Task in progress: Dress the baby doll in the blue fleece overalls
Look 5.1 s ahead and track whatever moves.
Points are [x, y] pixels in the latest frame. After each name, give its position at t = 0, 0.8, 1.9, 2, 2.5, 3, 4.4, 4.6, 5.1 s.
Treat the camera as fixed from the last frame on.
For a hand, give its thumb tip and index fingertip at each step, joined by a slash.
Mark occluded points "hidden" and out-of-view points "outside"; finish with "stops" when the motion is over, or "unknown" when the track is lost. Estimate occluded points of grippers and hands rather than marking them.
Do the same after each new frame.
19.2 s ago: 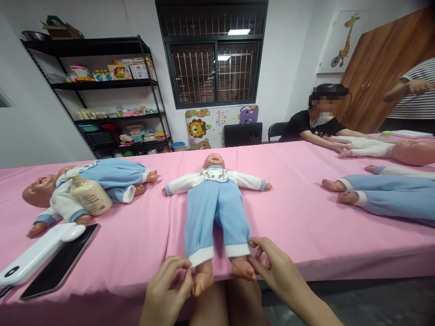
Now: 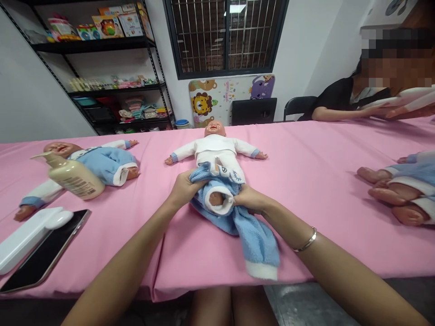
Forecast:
blue fleece overalls: [232, 210] [223, 198] [221, 202] [224, 195] [232, 210] [229, 212] [237, 199] [236, 197] [232, 193]
left hand: [210, 180]/[207, 181] [207, 175]/[208, 176] [200, 174]/[200, 173] [199, 174]/[198, 168] [228, 197]/[228, 181] [222, 211]/[225, 208] [228, 173]/[230, 170] [233, 170]/[236, 166] [216, 179]/[207, 163]
right hand: [221, 204]/[214, 183] [226, 181]/[230, 180] [230, 180]/[231, 180] [233, 174]/[235, 172] [229, 188]/[224, 181] [252, 162]/[243, 171] [236, 179]/[232, 166] [237, 178]/[235, 175] [248, 176]/[242, 166]

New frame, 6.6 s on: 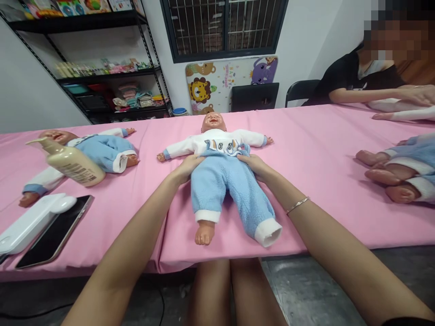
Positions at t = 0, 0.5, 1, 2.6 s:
baby doll in a white top: [219, 152] [219, 149] [222, 159] [224, 164]
left hand: [208, 157]/[211, 157] [202, 149]/[205, 145] [205, 151]/[207, 153] [198, 159]/[199, 161]
right hand: [236, 156]/[234, 156] [240, 146]/[234, 148] [237, 149]/[232, 149] [250, 153]/[246, 152]

